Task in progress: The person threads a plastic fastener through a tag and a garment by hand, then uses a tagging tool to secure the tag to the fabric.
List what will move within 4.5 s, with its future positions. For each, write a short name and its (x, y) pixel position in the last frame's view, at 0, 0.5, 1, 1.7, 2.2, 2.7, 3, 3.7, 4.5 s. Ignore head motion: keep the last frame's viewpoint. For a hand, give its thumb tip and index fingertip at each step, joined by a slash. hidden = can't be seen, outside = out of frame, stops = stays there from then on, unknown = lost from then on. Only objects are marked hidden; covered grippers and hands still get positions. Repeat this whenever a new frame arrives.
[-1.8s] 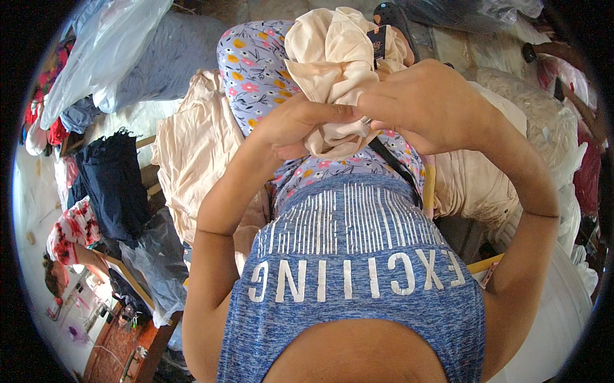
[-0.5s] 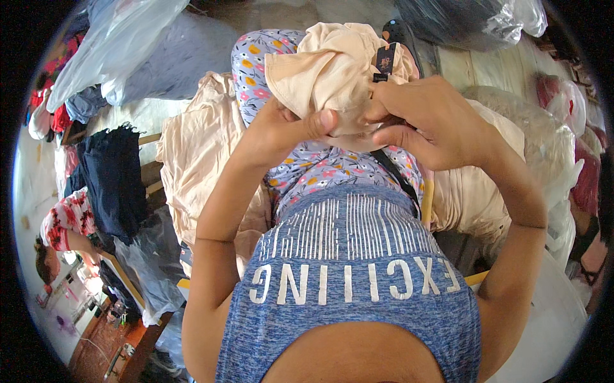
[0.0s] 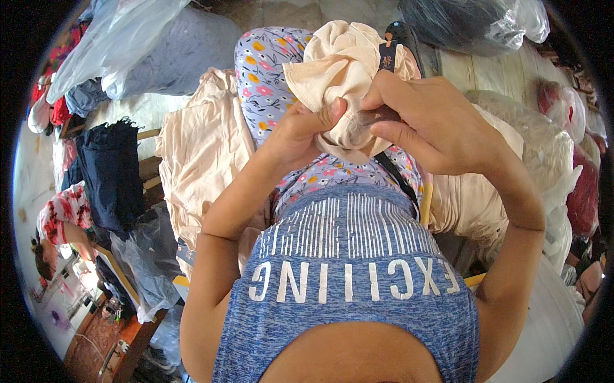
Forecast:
cream garment with dark hang tag: (342, 75) (342, 76) (347, 79) (347, 79) (349, 81) (357, 82) (360, 75) stops
small red-handled thread snips: (382, 116) (371, 129) (373, 132) (375, 136) (397, 125) (416, 117) (394, 124) (392, 126) (383, 128)
left hand: (337, 100)/(358, 81) (350, 118)/(363, 95) (355, 119)/(369, 94) (359, 123)/(370, 102) (366, 122)/(374, 104) (360, 133)/(371, 116) (350, 108)/(341, 103) (356, 111)/(363, 124) (360, 113)/(364, 128)
right hand: (380, 135)/(374, 106) (383, 140)/(372, 117) (394, 146)/(374, 129) (392, 147)/(383, 125) (395, 135)/(391, 117) (390, 119)/(390, 113) (377, 128)/(374, 134) (386, 137)/(393, 108) (386, 140)/(385, 113)

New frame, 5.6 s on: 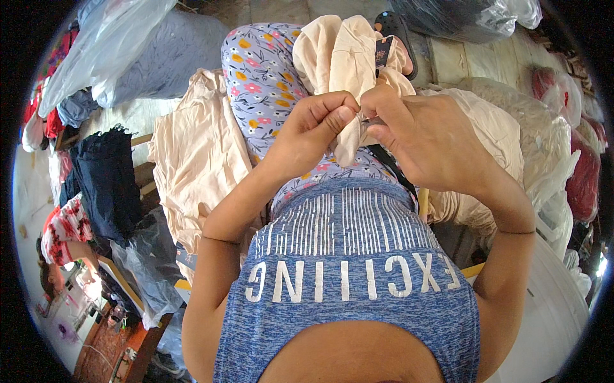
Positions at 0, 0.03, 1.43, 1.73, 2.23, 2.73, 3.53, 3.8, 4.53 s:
small red-handled thread snips: (374, 121) (374, 121) (400, 69) (377, 106) (369, 111) (389, 111) (366, 105) hidden hidden
left hand: (351, 108)/(355, 124) (352, 108)/(355, 125) (348, 121)/(343, 123) (339, 95)/(332, 97) (352, 118)/(356, 117) (316, 83)/(332, 87) (332, 100)/(338, 98) (338, 110)/(345, 107) (331, 99)/(343, 98)
right hand: (383, 134)/(372, 105) (384, 134)/(371, 104) (373, 70)/(382, 65) (349, 105)/(348, 95) (348, 112)/(347, 98) (365, 92)/(361, 93) (342, 103)/(340, 96) (349, 92)/(347, 97) (351, 90)/(346, 96)

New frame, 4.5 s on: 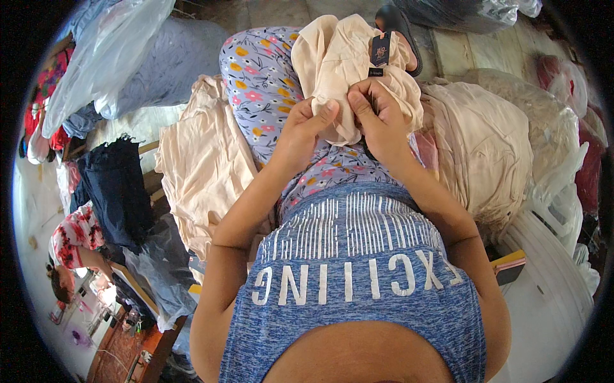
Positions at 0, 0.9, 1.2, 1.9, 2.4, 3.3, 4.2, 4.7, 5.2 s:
small red-handled thread snips: hidden hidden hidden hidden hidden hidden hidden (389, 125) (391, 109)
left hand: (332, 105)/(345, 102) (347, 107)/(356, 96) (341, 109)/(349, 97) (338, 95)/(346, 88) (352, 107)/(353, 96) (336, 110)/(337, 89) (327, 76)/(356, 75) (319, 74)/(348, 75) (320, 77)/(343, 81)
right hand: (352, 94)/(348, 101) (353, 98)/(362, 101) (354, 96)/(355, 105) (366, 105)/(370, 94) (367, 107)/(373, 100) (382, 98)/(381, 98) (337, 116)/(342, 105) (387, 86)/(386, 96) (360, 110)/(368, 101)

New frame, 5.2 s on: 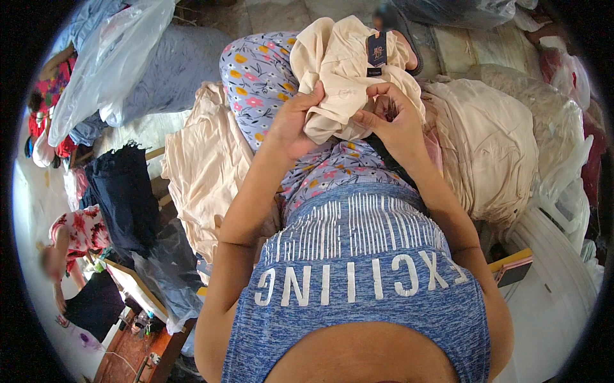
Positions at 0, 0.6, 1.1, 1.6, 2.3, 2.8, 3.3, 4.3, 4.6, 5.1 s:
small red-handled thread snips: (390, 109) (390, 110) (390, 115) (391, 115) (394, 104) (383, 109) (390, 126) (397, 141) stops
left hand: (317, 81)/(341, 83) (344, 112)/(346, 90) (350, 106)/(350, 91) (356, 109)/(359, 97) (347, 105)/(353, 93) (345, 110)/(350, 94) (345, 101)/(350, 94) (359, 113)/(361, 99) (356, 118)/(364, 105) (350, 109)/(355, 96)
right hand: (359, 112)/(367, 102) (365, 113)/(366, 102) (360, 115)/(362, 105) (362, 104)/(367, 100) (362, 94)/(367, 100) (360, 96)/(359, 106) (389, 90)/(372, 93) (372, 108)/(368, 106) stops

